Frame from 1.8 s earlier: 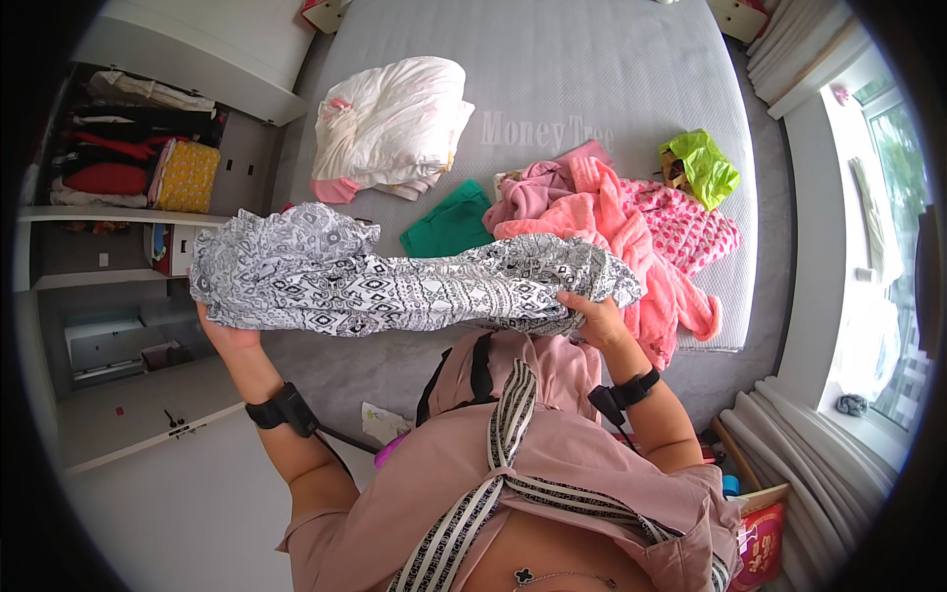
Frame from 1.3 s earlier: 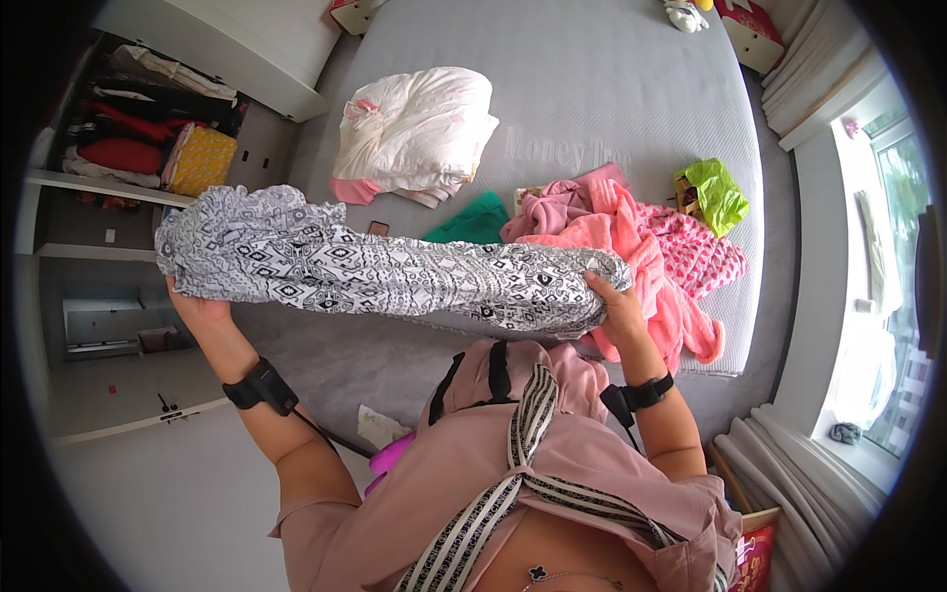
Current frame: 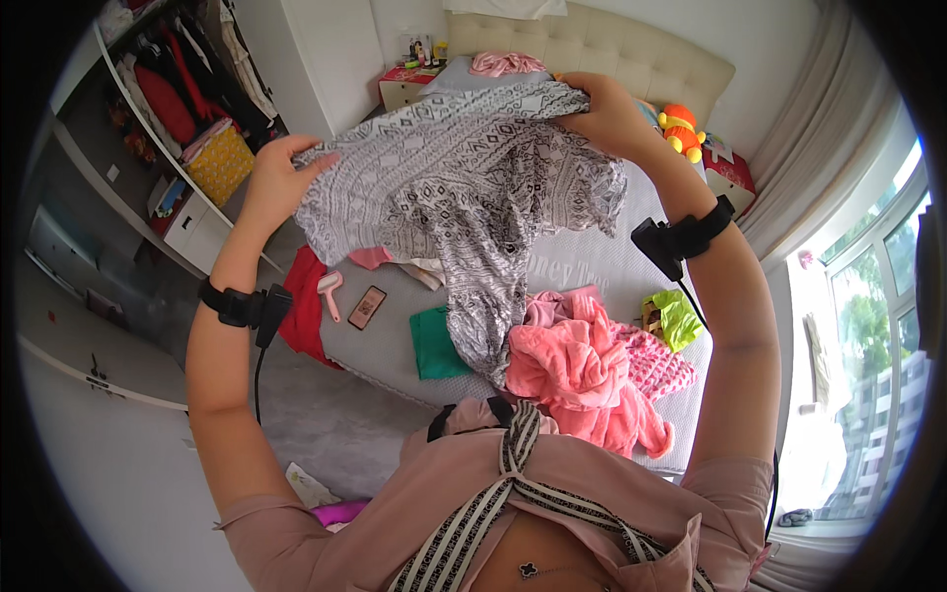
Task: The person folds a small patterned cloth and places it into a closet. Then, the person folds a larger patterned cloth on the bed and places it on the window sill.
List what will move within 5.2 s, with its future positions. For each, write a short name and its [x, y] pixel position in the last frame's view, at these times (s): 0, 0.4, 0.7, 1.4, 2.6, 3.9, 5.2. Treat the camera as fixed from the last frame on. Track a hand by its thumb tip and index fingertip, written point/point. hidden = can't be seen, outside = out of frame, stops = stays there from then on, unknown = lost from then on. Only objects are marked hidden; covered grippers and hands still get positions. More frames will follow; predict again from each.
black and white patterned garment: [462, 185] [442, 185] [432, 201] [410, 314] [394, 324] [511, 315] [445, 341]
left hand: [327, 168]/[319, 144] [278, 112]/[289, 102] [288, 137]/[307, 130] [339, 213]/[349, 226] [298, 245]/[295, 260] [438, 340]/[427, 326] [343, 295]/[356, 290]
right hand: [554, 121]/[556, 95] [556, 139]/[562, 111] [581, 141]/[584, 102] [464, 401]/[445, 389] [473, 285]/[469, 292] [563, 223]/[565, 214] [522, 329]/[546, 327]

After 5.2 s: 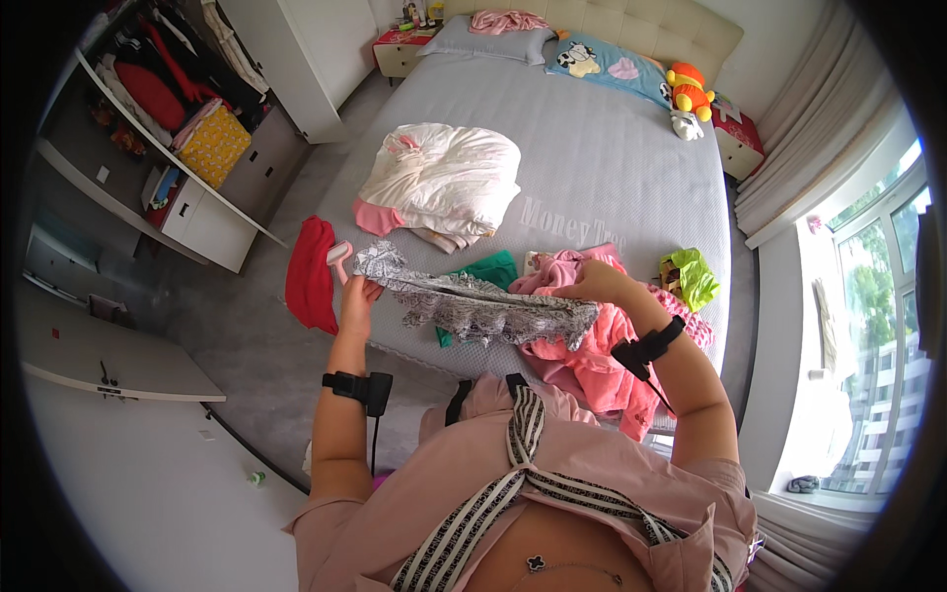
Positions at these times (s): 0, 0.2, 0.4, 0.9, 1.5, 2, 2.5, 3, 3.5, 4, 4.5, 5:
black and white patterned garment: [473, 311] [476, 314] [474, 306] [469, 249] [437, 169] [422, 177] [418, 193] [424, 197] [420, 204] [430, 205] [432, 207] [431, 219]
left hand: [359, 269]/[373, 262] [366, 267]/[381, 269] [374, 277]/[381, 277] [322, 224]/[329, 209] [223, 96]/[228, 83] [227, 110]/[229, 105] [225, 114]/[230, 103] [241, 139]/[246, 113] [284, 175]/[272, 120] [291, 231]/[293, 137] [277, 194]/[296, 159] [281, 176]/[306, 165]
right hand: [556, 295]/[578, 291] [557, 293]/[574, 295] [575, 243]/[566, 247] [589, 133]/[594, 131] [576, 8]/[569, 2] [557, 26]/[546, 14] [542, 39]/[526, 19] [534, 54]/[525, 29] [504, 98]/[520, 30] [521, 144]/[519, 59] [555, 153]/[522, 115] [536, 124]/[536, 129]

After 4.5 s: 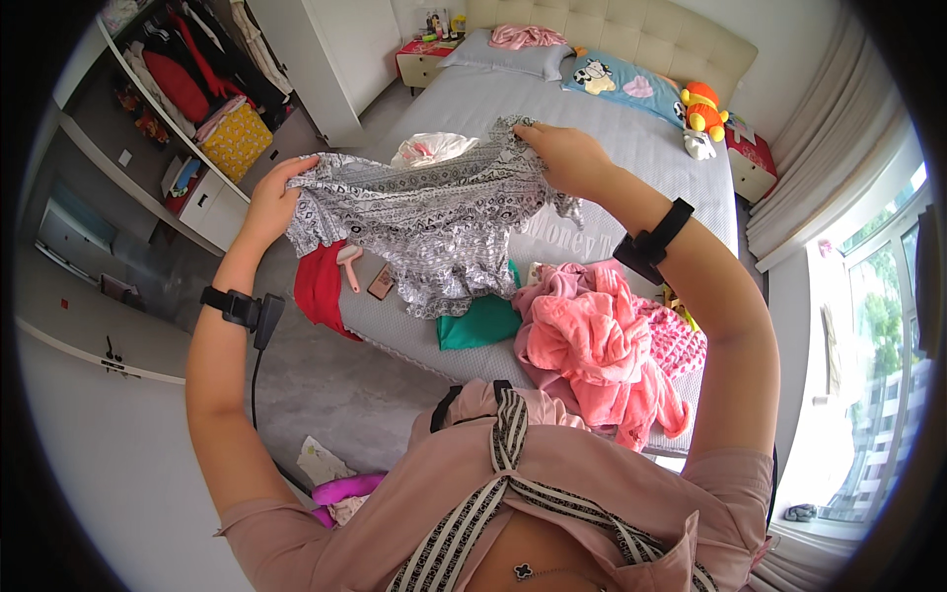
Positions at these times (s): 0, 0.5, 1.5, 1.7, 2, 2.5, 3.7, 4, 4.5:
black and white patterned garment: [432, 210] [431, 222] [428, 285] [434, 313] [441, 322] [470, 298] [467, 175] [461, 178] [556, 148]
left hand: [292, 190]/[311, 159] [296, 174]/[319, 165] [312, 264]/[328, 251] [333, 305]/[340, 299] [342, 351]/[347, 346] [356, 308]/[358, 296] [325, 63]/[321, 55] [342, 59]/[338, 58] [394, 81]/[398, 72]
right hand: [551, 163]/[520, 127] [534, 136]/[536, 141] [535, 282]/[518, 286] [499, 340]/[484, 350] [528, 325]/[523, 323] [571, 226]/[570, 216] [615, 82]/[611, 66] [612, 59]/[604, 57] [748, 112]/[738, 94]

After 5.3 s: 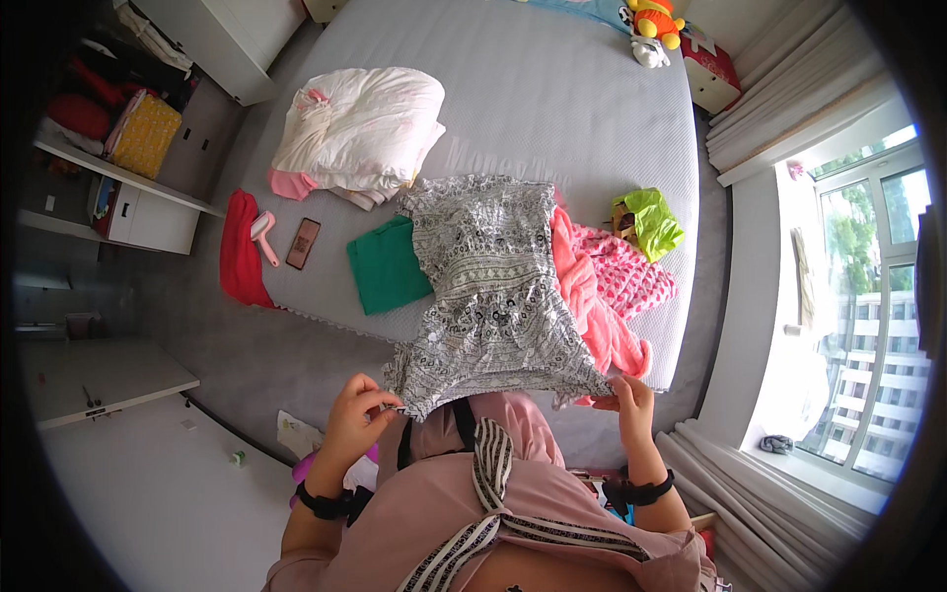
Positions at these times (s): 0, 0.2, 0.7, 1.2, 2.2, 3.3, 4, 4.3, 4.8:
black and white patterned garment: [491, 289] [489, 293] [485, 311] [485, 310] [375, 341] [265, 416] [456, 369] [441, 413] [475, 451]
left hand: [391, 411]/[394, 405] [393, 423]/[394, 416] [392, 423]/[392, 420] [406, 435]/[410, 432] [296, 434]/[309, 425] [76, 444]/[69, 396] [440, 429]/[453, 404] [432, 430]/[448, 412] [435, 444]/[451, 432]
right hand: [613, 384]/[606, 386] [599, 389]/[606, 400] [577, 429]/[576, 426] [590, 410]/[588, 404] [322, 451]/[296, 431] [377, 440]/[320, 401] [468, 358]/[453, 362] [479, 375]/[473, 357] [486, 448]/[489, 437]

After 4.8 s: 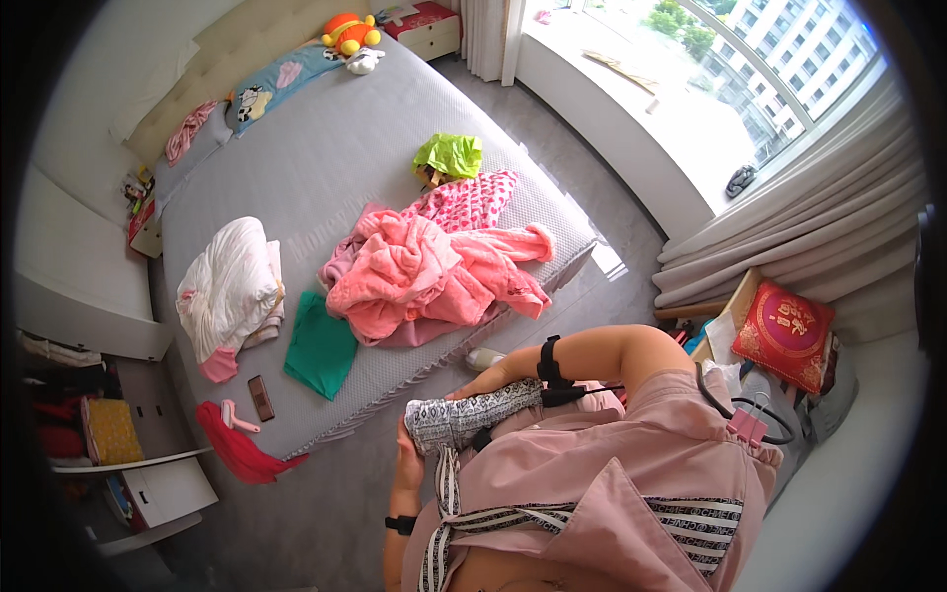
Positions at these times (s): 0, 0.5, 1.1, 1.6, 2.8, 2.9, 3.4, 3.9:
black and white patterned garment: [471, 413] [532, 335] [664, 219] [679, 178] [708, 136] [708, 136] [708, 136] hidden
left hand: [419, 426]/[426, 410] [522, 341]/[510, 329] [666, 194]/[659, 191] [649, 160]/[649, 174] [636, 153]/[632, 159] [634, 159]/[631, 165] [606, 229]/[598, 234] [588, 338]/[578, 349]
right hand: [457, 396]/[467, 392] [551, 289]/[538, 313] [684, 213]/[671, 215] [700, 172]/[691, 174] [706, 147]/[709, 148] [692, 149]/[693, 148] [632, 160]/[630, 167] [545, 220]/[547, 224]

